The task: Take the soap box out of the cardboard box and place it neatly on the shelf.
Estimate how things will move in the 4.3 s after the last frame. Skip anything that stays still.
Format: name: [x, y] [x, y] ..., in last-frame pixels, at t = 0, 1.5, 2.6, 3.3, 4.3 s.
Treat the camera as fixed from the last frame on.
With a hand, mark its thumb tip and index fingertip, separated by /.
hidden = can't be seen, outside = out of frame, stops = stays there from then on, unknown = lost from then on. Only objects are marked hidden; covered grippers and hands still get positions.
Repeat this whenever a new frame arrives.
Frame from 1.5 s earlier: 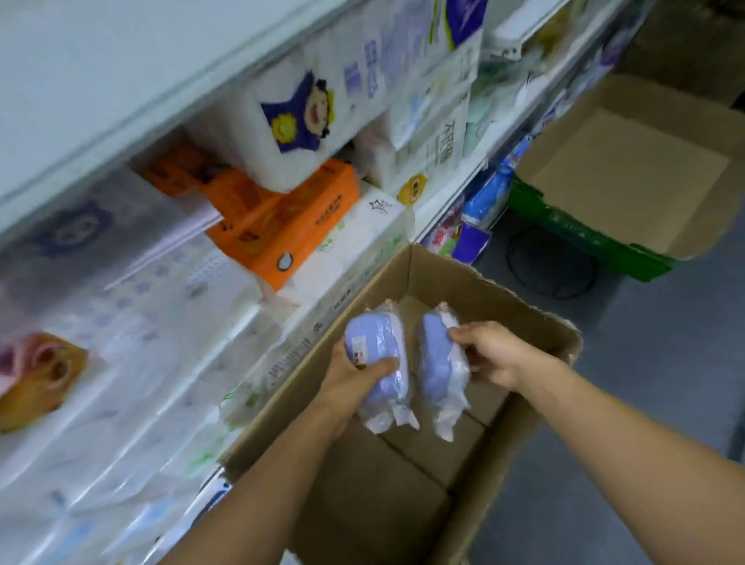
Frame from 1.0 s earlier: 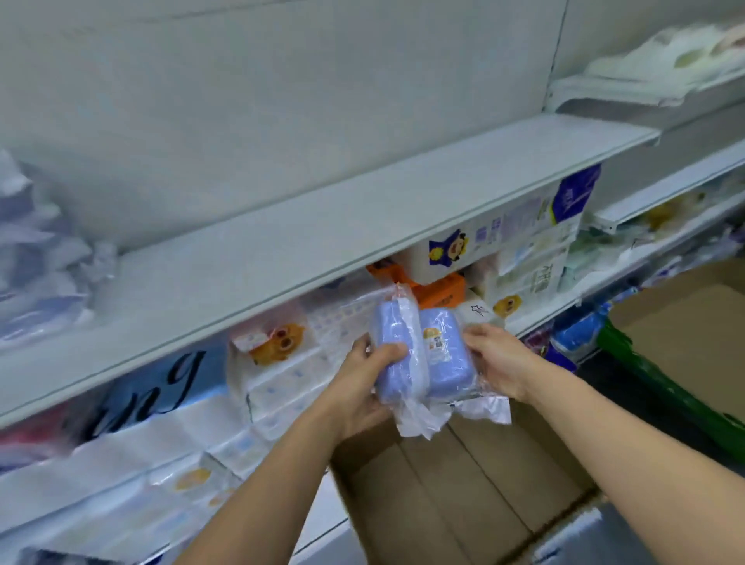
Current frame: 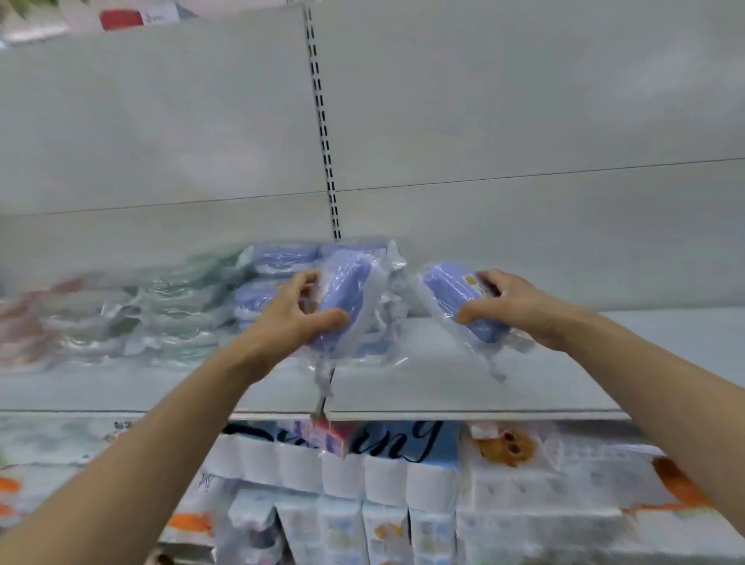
blue wrapped soap box: [345, 301] [281, 275] [264, 274] stops
blue wrapped soap box: [463, 303] [319, 269] [329, 268] stops
left hand: [352, 319]/[334, 279] [279, 306]/[277, 257] [322, 328]/[326, 253] [324, 323]/[326, 254] [320, 314]/[318, 249]
right hand: [452, 322]/[463, 293] [320, 301]/[323, 238] [342, 306]/[367, 244] [426, 260]/[412, 277] [342, 223]/[347, 215]

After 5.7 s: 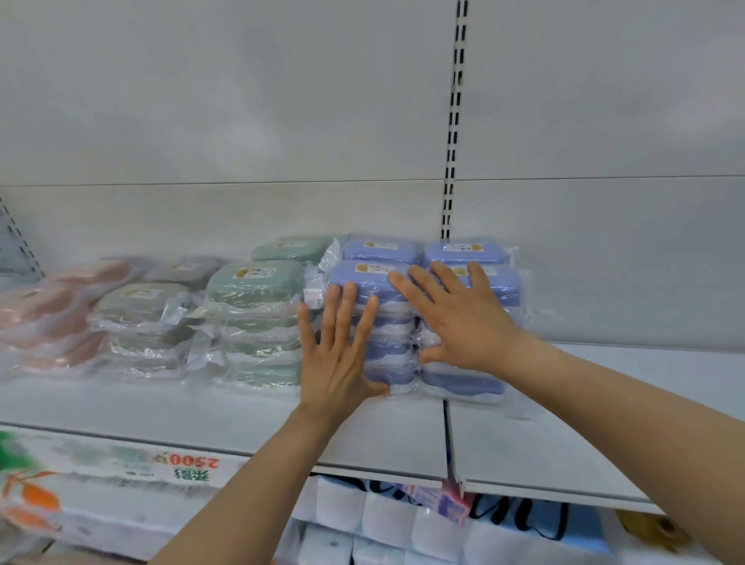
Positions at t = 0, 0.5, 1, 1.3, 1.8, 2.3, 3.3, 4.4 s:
stack of green soap boxes: [258, 317] [258, 317] [258, 317] [258, 317] [258, 317] [258, 317] [259, 321] [275, 318]
left hand: [389, 397]/[367, 295] [373, 315]/[354, 280] [382, 288]/[353, 262] [375, 279]/[352, 268] [377, 273]/[380, 254] [376, 291]/[375, 263] [231, 282]/[231, 264] [242, 284]/[257, 298]
right hand: [418, 360]/[399, 272] [411, 355]/[396, 264] [467, 298]/[485, 259] [475, 283]/[489, 257] [469, 277]/[491, 286] [475, 289]/[470, 285] [265, 293]/[252, 262] [286, 287]/[318, 255]

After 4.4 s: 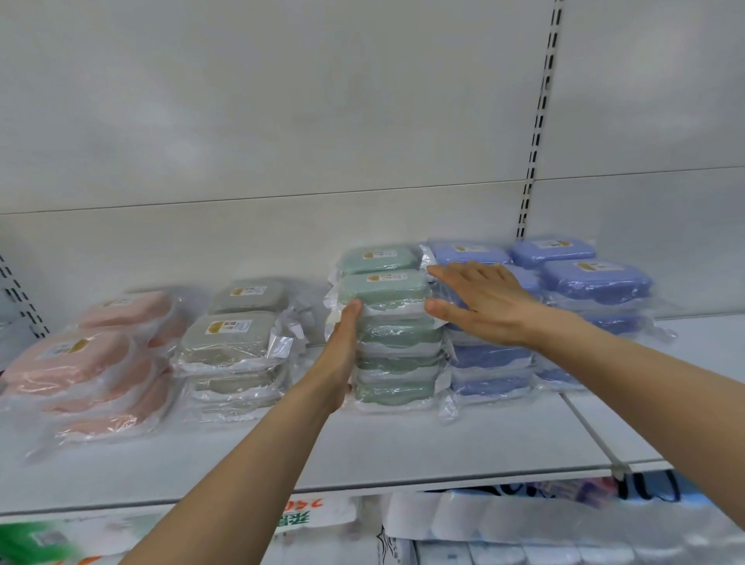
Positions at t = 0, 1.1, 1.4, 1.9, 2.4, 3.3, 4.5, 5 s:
stack of grey soap boxes: [236, 355] [236, 355] [236, 355] [236, 355] [236, 355] [236, 355] [241, 354] [288, 358]
left hand: [359, 302]/[380, 315] [358, 296]/[341, 280] [342, 244]/[367, 282] [323, 259]/[341, 274] [380, 408]/[354, 348] [382, 393]/[348, 346] [223, 299]/[238, 325] [263, 295]/[283, 318]
right hand: [429, 300]/[430, 264] [416, 306]/[414, 272] [411, 342]/[408, 271] [416, 340]/[411, 266] [415, 339]/[412, 265] [408, 310]/[403, 271] [348, 274]/[360, 259] [340, 271]/[357, 264]

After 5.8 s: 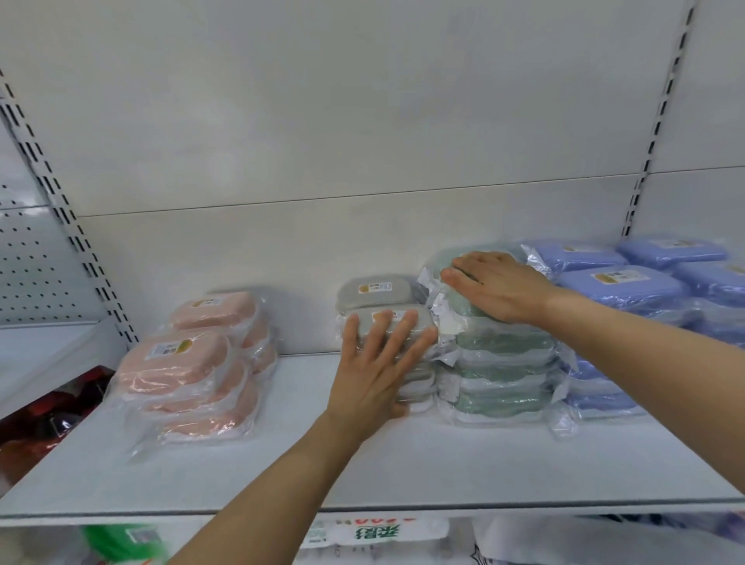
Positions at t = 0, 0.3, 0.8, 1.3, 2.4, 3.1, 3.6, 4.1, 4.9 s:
stack of pink soap boxes: [192, 373] [192, 373] [192, 373] [192, 373] [192, 373] [239, 367] [286, 366] [280, 362] [282, 355]
left hand: [401, 422]/[419, 326] [406, 347]/[352, 287] [354, 283]/[384, 305] [407, 418]/[413, 344] [138, 321]/[140, 307] [218, 316]/[217, 305] [250, 295]/[253, 287] [298, 388]/[300, 332] [306, 421]/[304, 326]
right hand: [448, 256]/[460, 279] [449, 261]/[467, 289] [448, 274]/[456, 282] [449, 295]/[447, 268] [236, 345]/[248, 302] [320, 310]/[341, 301] [325, 297]/[340, 312] [370, 411]/[372, 323] [326, 397]/[337, 315]

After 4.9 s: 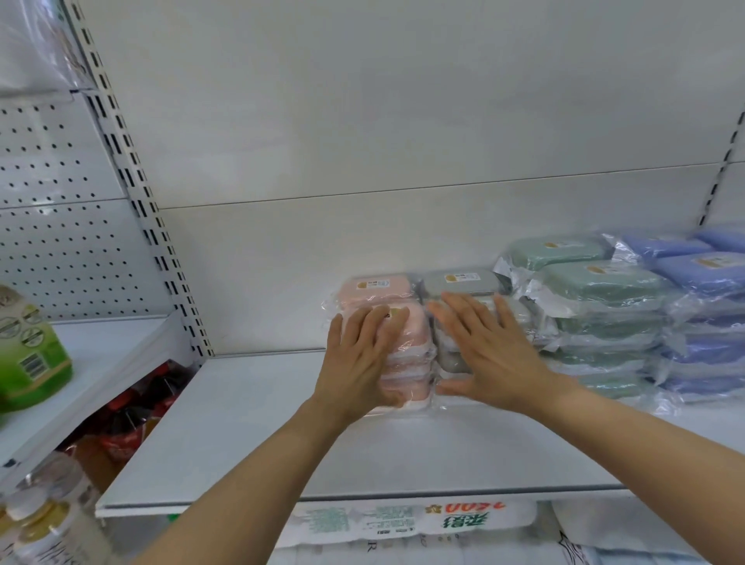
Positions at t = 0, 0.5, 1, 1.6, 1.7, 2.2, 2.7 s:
left hand: [405, 409]/[399, 314] [371, 339]/[352, 337] [364, 336]/[348, 340] [356, 275]/[366, 285] [359, 282]/[352, 275] [384, 417]/[392, 333] [415, 385]/[399, 332]
right hand: [432, 383]/[436, 303] [414, 345]/[404, 317] [413, 376]/[401, 315] [418, 377]/[406, 316] [416, 376]/[402, 317] [501, 398]/[477, 316] [472, 386]/[464, 312]

